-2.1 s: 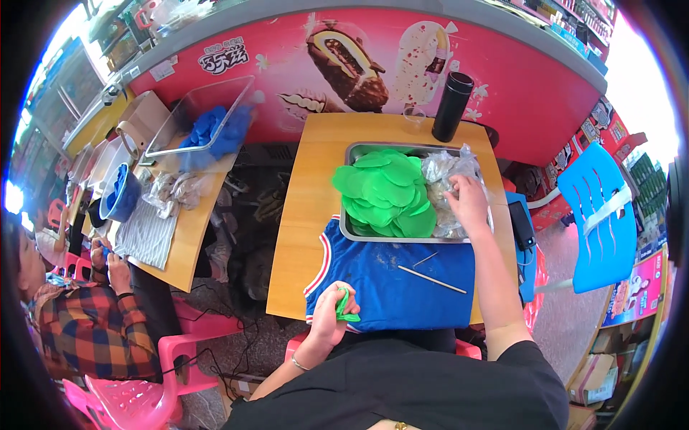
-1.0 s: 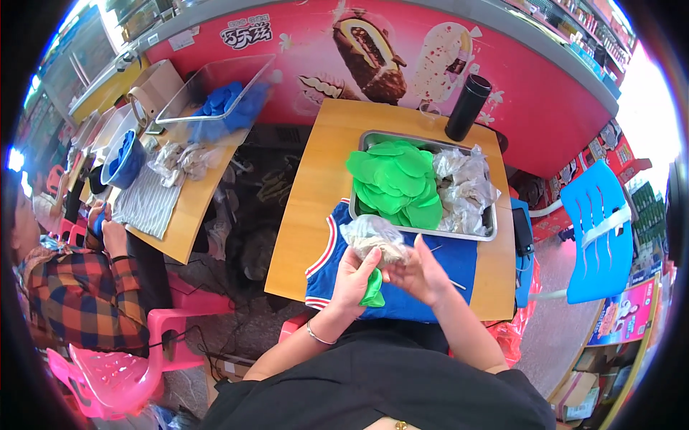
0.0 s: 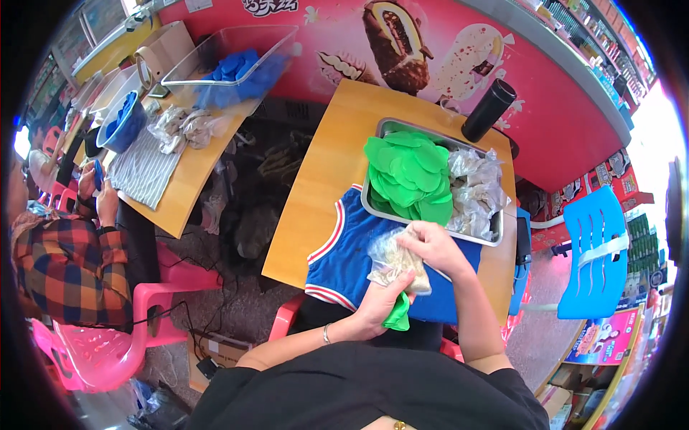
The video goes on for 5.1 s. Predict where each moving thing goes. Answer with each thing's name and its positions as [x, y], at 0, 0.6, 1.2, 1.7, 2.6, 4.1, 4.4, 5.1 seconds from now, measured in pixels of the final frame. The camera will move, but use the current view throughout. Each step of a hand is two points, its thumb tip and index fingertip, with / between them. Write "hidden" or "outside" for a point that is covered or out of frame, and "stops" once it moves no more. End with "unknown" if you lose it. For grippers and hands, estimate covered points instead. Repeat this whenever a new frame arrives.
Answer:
green fabric pouch: [398, 313] [403, 320] [399, 320] [400, 321] [388, 320] [371, 260] stops
clear plastic bag of beige filling: [399, 261] [410, 269] [412, 267] [415, 266] [408, 279] [415, 255] stops
left hand: [413, 268]/[416, 266] [419, 277]/[422, 274] [397, 270]/[408, 268] [412, 276]/[418, 269] [421, 281]/[426, 280] [372, 246]/[376, 249] [372, 247]/[377, 249] [378, 252]/[380, 253]
right hand: [404, 239]/[408, 242] [425, 230]/[424, 240] [446, 229]/[428, 229] [432, 243]/[427, 231] [424, 241]/[418, 224] [405, 261]/[401, 260] [408, 257]/[406, 253] [404, 258]/[404, 251]

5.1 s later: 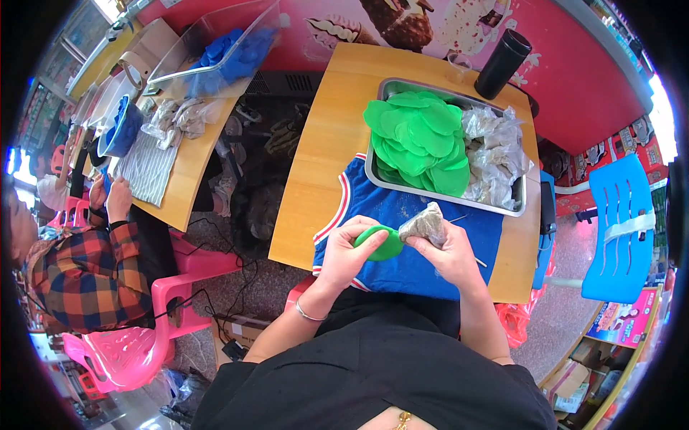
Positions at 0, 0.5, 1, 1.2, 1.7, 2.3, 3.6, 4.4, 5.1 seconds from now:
green fabric pouch: [380, 243] [388, 250] [389, 250] [388, 248] [392, 250] [389, 246] [377, 235] [372, 234] [364, 230]
clear plastic bag of beige filling: [425, 227] [421, 230] [422, 232] [420, 236] [420, 237] [417, 244] [414, 232] [408, 225] [397, 229]
left hand: [385, 231]/[389, 232] [396, 233]/[399, 236] [398, 232]/[403, 234] [399, 233]/[403, 235] [399, 233]/[405, 235] [398, 232]/[400, 235] [395, 226]/[396, 221] [388, 226]/[385, 216] [374, 212]/[374, 216]
right hand: [415, 237]/[415, 229] [411, 241]/[410, 231] [412, 241]/[406, 241] [408, 248]/[407, 242] [417, 235]/[410, 241] [410, 245]/[410, 236] [398, 232]/[413, 223] [399, 220]/[400, 200] [397, 235]/[393, 228]

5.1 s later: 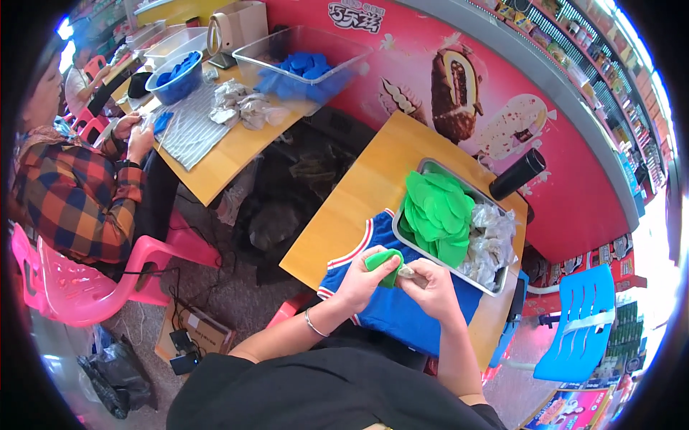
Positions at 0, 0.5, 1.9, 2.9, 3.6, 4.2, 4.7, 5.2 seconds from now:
green fabric pouch: [384, 266] [383, 259] [386, 285] [391, 288] [388, 281] [396, 292] stops
clear plastic bag of beige filling: [408, 273] [402, 266] [410, 287] [411, 298] [416, 290] [424, 284] [412, 293] [419, 300]
left hand: [397, 253]/[396, 257] [395, 244]/[393, 251] [403, 278]/[413, 280] [406, 300]/[406, 289] [395, 272]/[400, 269] [401, 272]/[402, 277] [400, 271]/[400, 278] [408, 278]/[408, 281]
right hand: [406, 278]/[405, 272] [400, 267]/[400, 264] [401, 286]/[410, 283] [408, 294]/[400, 291] [415, 289]/[416, 281] [423, 284]/[431, 269] [416, 294]/[416, 286] [411, 302]/[413, 297]

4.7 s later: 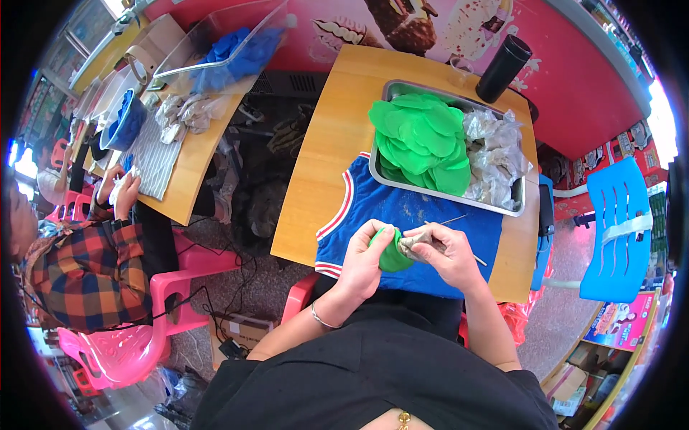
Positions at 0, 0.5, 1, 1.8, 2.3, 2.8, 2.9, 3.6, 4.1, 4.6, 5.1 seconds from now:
green fabric pouch: [392, 250] [393, 254] [388, 250] [385, 245] [393, 240] [397, 238] [393, 239] [388, 239] [394, 237] [394, 240] [384, 252]
clear plastic bag of beige filling: [413, 245] [423, 251] [408, 245] [404, 247] [414, 240] [414, 244] [411, 244] [415, 247] [410, 253] [402, 259] [401, 245]
left hand: [392, 224]/[395, 231] [402, 231]/[403, 234] [398, 232]/[398, 237] [399, 232]/[400, 234] [408, 235]/[411, 220] [410, 234]/[412, 221] [404, 234]/[407, 217] [395, 233]/[396, 228] [398, 238]/[403, 229] [390, 228]/[403, 224] [386, 248]/[378, 228]
right hand: [417, 245]/[416, 235] [414, 256]/[415, 250] [414, 246]/[410, 241] [406, 246]/[407, 243] [403, 233]/[407, 229] [413, 231]/[410, 226] [414, 231]/[411, 225] [411, 250]/[410, 245] [413, 256]/[402, 243] [422, 261]/[427, 232] [407, 248]/[410, 243]

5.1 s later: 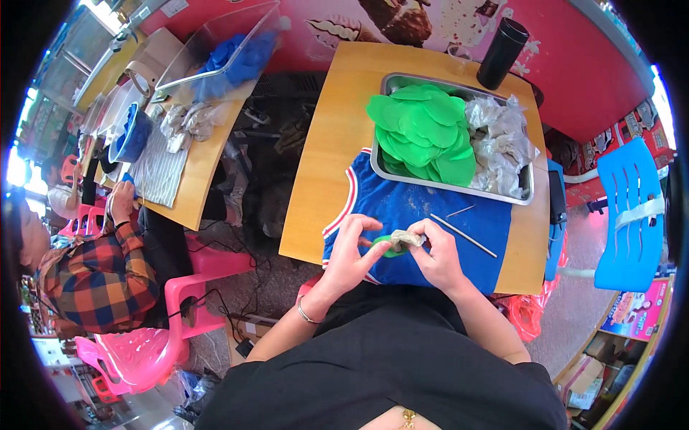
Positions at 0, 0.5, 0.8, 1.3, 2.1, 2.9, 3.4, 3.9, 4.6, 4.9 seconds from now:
green fabric pouch: [389, 246] [381, 243] [387, 241] [386, 244] [381, 253] [388, 250] [401, 242] stops
clear plastic bag of beige filling: [406, 239] [392, 238] [404, 235] [399, 239] [400, 243] [404, 245] [407, 250] hidden hidden hidden
left hand: [390, 242]/[381, 222] [378, 239]/[376, 232] [379, 242]/[384, 237] [375, 242]/[379, 238] [381, 252]/[378, 246] [388, 252]/[388, 247] [396, 250]/[395, 244] [401, 253]/[399, 247] [397, 246]/[395, 239] [409, 235]/[407, 231]
right hand: [412, 241]/[414, 236] [394, 241]/[391, 228] [402, 238]/[404, 229] [404, 238]/[406, 232] [396, 249]/[397, 232] [406, 252]/[407, 236] [416, 247]/[417, 243] [415, 249]/[413, 244] [416, 251]/[424, 245] [420, 244]/[428, 238]

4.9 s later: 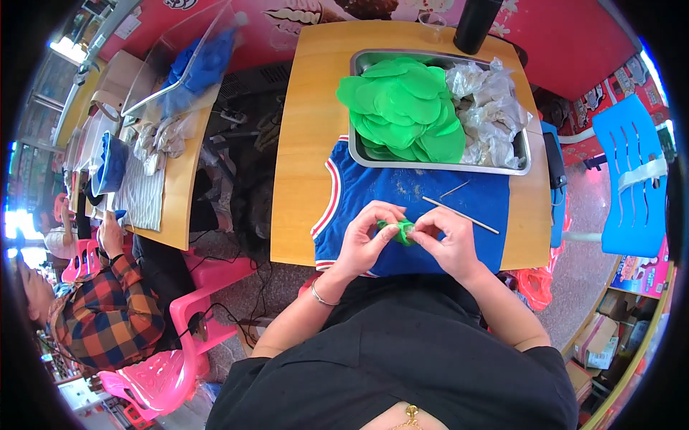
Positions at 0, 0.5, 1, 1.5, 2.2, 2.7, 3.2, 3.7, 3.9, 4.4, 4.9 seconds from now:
green fabric pouch: [398, 231] [396, 223] [386, 221] [384, 214] [380, 224] [376, 220] [373, 226] [381, 227] [381, 227] [399, 221] [406, 238]
left hand: [403, 226]/[400, 223] [402, 213]/[403, 202] [387, 211]/[390, 199] [391, 214]/[387, 201] [374, 205]/[377, 203] [368, 202]/[372, 207] [360, 203]/[374, 203] [373, 210]/[382, 204] [373, 215]/[378, 198] [393, 224]/[393, 210] [420, 243]/[411, 225]
right hand: [417, 234]/[424, 227] [403, 236]/[405, 216] [400, 234]/[402, 219] [401, 232]/[404, 217] [389, 253]/[396, 223] [392, 237]/[393, 219] [434, 216]/[432, 210] [392, 250]/[395, 224] [397, 242]/[399, 228] [414, 221]/[436, 210] [404, 225]/[428, 226]

